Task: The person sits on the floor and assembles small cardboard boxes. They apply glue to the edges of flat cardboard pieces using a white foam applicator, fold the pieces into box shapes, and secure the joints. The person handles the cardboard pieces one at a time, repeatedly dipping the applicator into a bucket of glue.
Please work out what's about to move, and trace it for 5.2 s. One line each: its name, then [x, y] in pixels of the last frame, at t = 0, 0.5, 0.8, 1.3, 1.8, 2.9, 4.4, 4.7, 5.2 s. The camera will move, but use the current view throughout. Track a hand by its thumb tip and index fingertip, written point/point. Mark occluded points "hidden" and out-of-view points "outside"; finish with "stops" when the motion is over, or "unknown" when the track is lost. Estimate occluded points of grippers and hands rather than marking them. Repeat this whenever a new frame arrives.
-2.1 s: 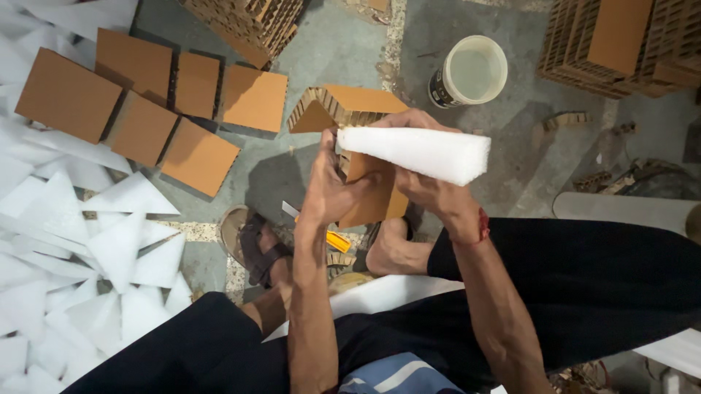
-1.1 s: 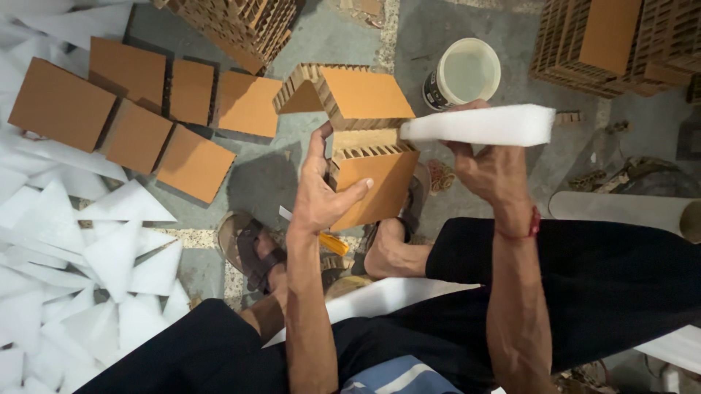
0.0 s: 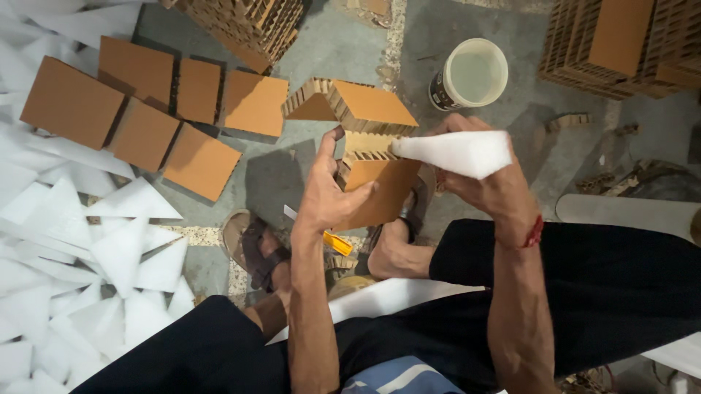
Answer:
three-panel honeycomb cardboard piece: [367, 142] [372, 151] [375, 144] [362, 138] [359, 137] [351, 129] [339, 113] [340, 113] [333, 122]
white foam applicator: [458, 151] [439, 148] [474, 135] [496, 127] [493, 126] [505, 64] [390, 136] [383, 140] [343, 107]
left hand: [374, 182]/[350, 126] [385, 187]/[366, 130] [385, 189]/[365, 129] [359, 184]/[333, 126] [357, 187]/[333, 125] [326, 167]/[309, 158] [315, 155]/[311, 149] stops
right hand: [434, 167]/[429, 143] [413, 148]/[406, 129] [445, 147]/[439, 126] [476, 138]/[470, 111] [451, 140]/[447, 123] [483, 76]/[494, 64] [369, 150]/[373, 140] [361, 149]/[360, 141] [322, 117]/[318, 112]

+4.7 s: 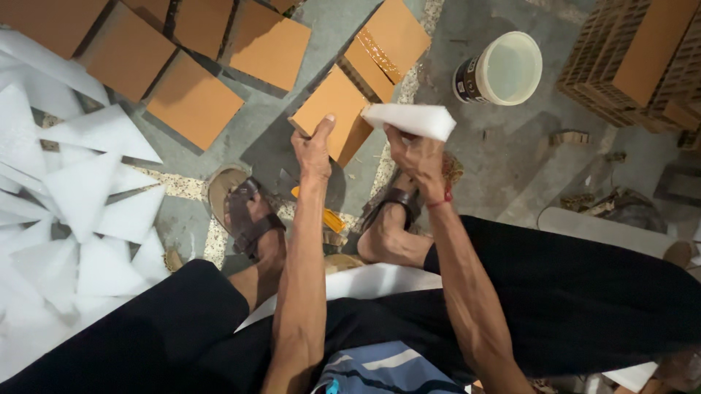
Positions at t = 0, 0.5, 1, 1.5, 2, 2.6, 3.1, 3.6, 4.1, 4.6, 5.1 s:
three-panel honeycomb cardboard piece: [364, 77] [354, 85] [356, 84] [362, 75] [354, 81] [359, 77] [358, 70] [356, 69] [357, 87] [357, 91] [363, 89]
white foam applicator: [412, 119] [382, 72] [375, 63] [422, 114] [384, 51] [429, 75] [399, 80] [408, 83] [531, 103] [552, 105] [477, 107]
left hand: [329, 117]/[328, 112] [331, 118]/[328, 113] [331, 118]/[327, 111] [329, 118]/[325, 112] [330, 117]/[323, 108] [329, 116]/[326, 111] [329, 118]/[324, 114] [324, 117]/[317, 110] [316, 119]/[309, 114] [311, 117]/[281, 114] [317, 115]/[286, 98]
right hand: [386, 125]/[386, 115] [356, 80]/[352, 73] [360, 78]/[355, 71] [404, 128]/[401, 116] [363, 71]/[362, 63] [398, 91]/[398, 81] [393, 106]/[388, 92] [383, 102]/[385, 93] [493, 104]/[502, 94] [526, 106]/[547, 78] [444, 121]/[465, 105]

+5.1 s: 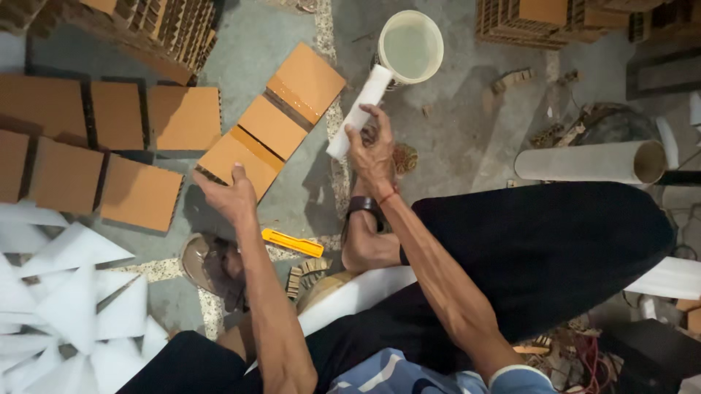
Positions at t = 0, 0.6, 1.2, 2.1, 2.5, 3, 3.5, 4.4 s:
three-panel honeycomb cardboard piece: [272, 126] [257, 143] [252, 141] [263, 142] [259, 140] [242, 131] stops
white foam applicator: [359, 112] [366, 103] stops
left hand: [236, 166]/[202, 162] [223, 164]/[179, 153] [228, 155]/[177, 149] [240, 149]/[192, 131] [238, 148]/[192, 131] [231, 146]/[185, 127] [226, 138]/[187, 123] [225, 136]/[187, 123]
right hand: [350, 129]/[363, 107] [350, 134]/[353, 125] [340, 156]/[339, 151] [325, 97]/[330, 83] [292, 120]/[306, 92] [271, 128]/[277, 91] [258, 130]/[268, 94] [261, 135]/[273, 99]

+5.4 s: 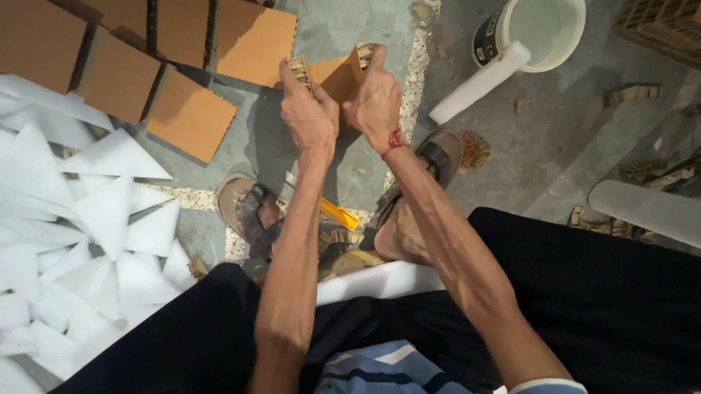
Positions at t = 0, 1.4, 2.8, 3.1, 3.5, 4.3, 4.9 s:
three-panel honeycomb cardboard piece: [333, 80] [332, 80] [331, 31] [345, 34] stops
left hand: [314, 83]/[281, 58] [314, 83]/[282, 60] [305, 44]/[272, 19] [311, 46]/[278, 20] [312, 39]/[282, 22] [302, 23]/[286, 22] [309, 27]/[294, 26]
right hand: [350, 94]/[378, 55] [350, 92]/[375, 56] [319, 51]/outside [329, 49]/[373, 4] [334, 47]/[373, 4] [335, 40]/[372, 3] [341, 47]/[374, 8]

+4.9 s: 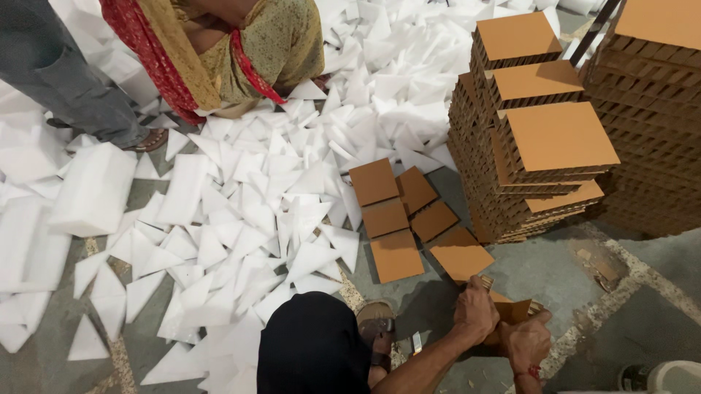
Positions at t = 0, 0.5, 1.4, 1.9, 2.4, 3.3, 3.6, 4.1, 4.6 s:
three-panel honeycomb cardboard piece: [510, 315] [513, 316] [493, 319] [491, 322] [511, 320] [530, 325] [530, 327] stops
left hand: [487, 296]/[477, 289] [491, 299]/[478, 288] [483, 306]/[471, 294] [482, 309]/[471, 297] [508, 312]/[495, 293] [551, 373]/[501, 299] stops
right hand: [501, 321]/[539, 318] [504, 321]/[540, 318] [495, 331]/[531, 323] [494, 331]/[534, 323] [526, 349]/[556, 335] [519, 389]/[550, 373] outside outside outside

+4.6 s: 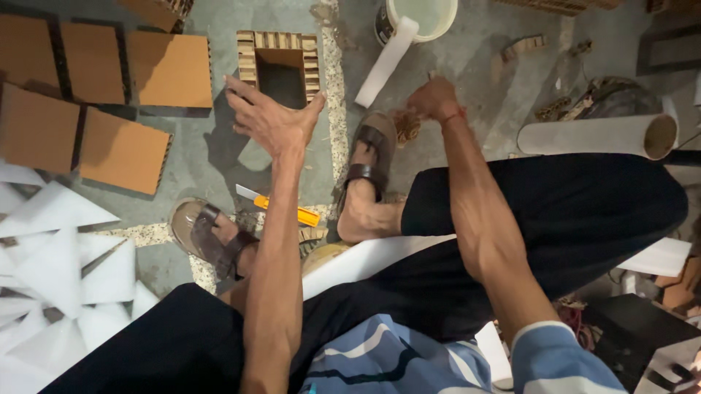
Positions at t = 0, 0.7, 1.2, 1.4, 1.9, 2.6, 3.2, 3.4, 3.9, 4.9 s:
three-panel honeycomb cardboard piece: [278, 66] [273, 67] [274, 67] [275, 67] [276, 66] [276, 66] [276, 66] [276, 66] [282, 90] [278, 87]
thin rubber band: hidden [334, 111] [328, 116] [324, 113] [322, 98] [272, 96] [278, 104] [276, 104] [282, 114] hidden
left hand: [319, 96]/[221, 79] [312, 98]/[215, 81] [311, 96]/[214, 82] [314, 97]/[214, 81] [322, 98]/[310, 79] [201, 104]/[196, 39] [251, 120]/[219, 29] [246, 121]/[215, 29] [247, 134]/[226, 84] [278, 130]/[239, 100]
right hand: [411, 108]/[421, 105] [335, 102]/[334, 104] [329, 105]/[328, 106] [329, 101]/[327, 103] [327, 88]/[324, 83] [325, 83]/outside [304, 96]/[302, 25] [304, 96]/[298, 10] [308, 104]/[308, 51] [302, 101]/[302, 58]

